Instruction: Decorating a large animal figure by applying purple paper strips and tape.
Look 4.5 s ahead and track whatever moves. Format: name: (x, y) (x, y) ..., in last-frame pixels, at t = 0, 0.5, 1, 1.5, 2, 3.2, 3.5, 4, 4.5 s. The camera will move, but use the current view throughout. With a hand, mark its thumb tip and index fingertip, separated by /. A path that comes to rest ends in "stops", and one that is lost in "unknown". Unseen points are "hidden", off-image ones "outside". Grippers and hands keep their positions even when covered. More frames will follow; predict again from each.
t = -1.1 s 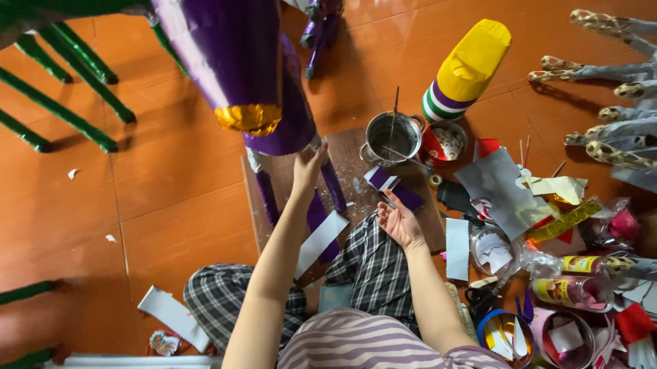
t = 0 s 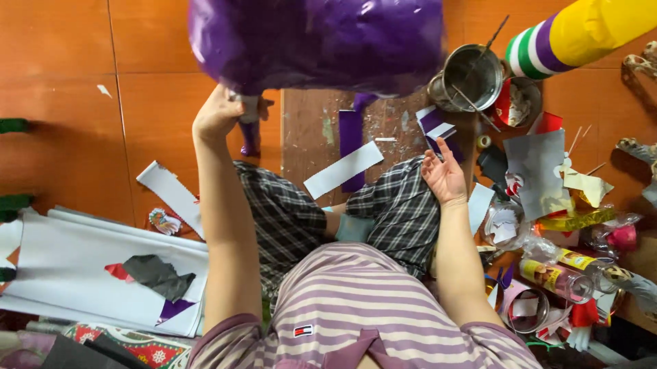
large purple paper horse figure: (318, 43) (312, 43) (325, 37) (329, 41) (331, 32) stops
short purple paper piece with white back: (431, 122) (431, 122) (431, 122) (431, 122) (431, 122) (434, 121) (435, 125) (388, 143) (337, 177)
left hand: (247, 112)/(259, 84) (260, 138)/(233, 109) (266, 130)/(247, 123) (273, 124)/(248, 114) (275, 157)/(266, 148) (327, 171)/(321, 170) (327, 171)/(323, 170) (367, 176)/(368, 146) (336, 166)/(319, 178)
right hand: (448, 150)/(437, 138) (352, 111)/(372, 89) (342, 103)/(347, 104) (347, 110)/(359, 105) (338, 180)/(341, 179) (446, 126)/(445, 135) (453, 129)/(451, 136) (388, 164)/(393, 169) (475, 118)/(472, 97)

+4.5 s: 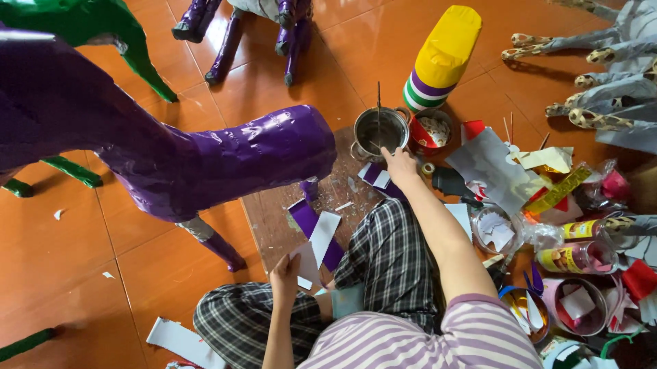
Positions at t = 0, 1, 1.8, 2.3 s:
short purple paper piece with white back: (305, 264) (276, 248) (290, 243) (307, 253)
wooden glue stick: (393, 154) (377, 173) (329, 232) (302, 220)
left hand: (298, 256)/(286, 273) (276, 254)/(271, 244) (281, 249)/(267, 231) (296, 259)/(283, 234)
right hand: (397, 162)/(387, 149) (373, 184)/(362, 183) (345, 248)/(335, 250) (315, 253)/(313, 253)

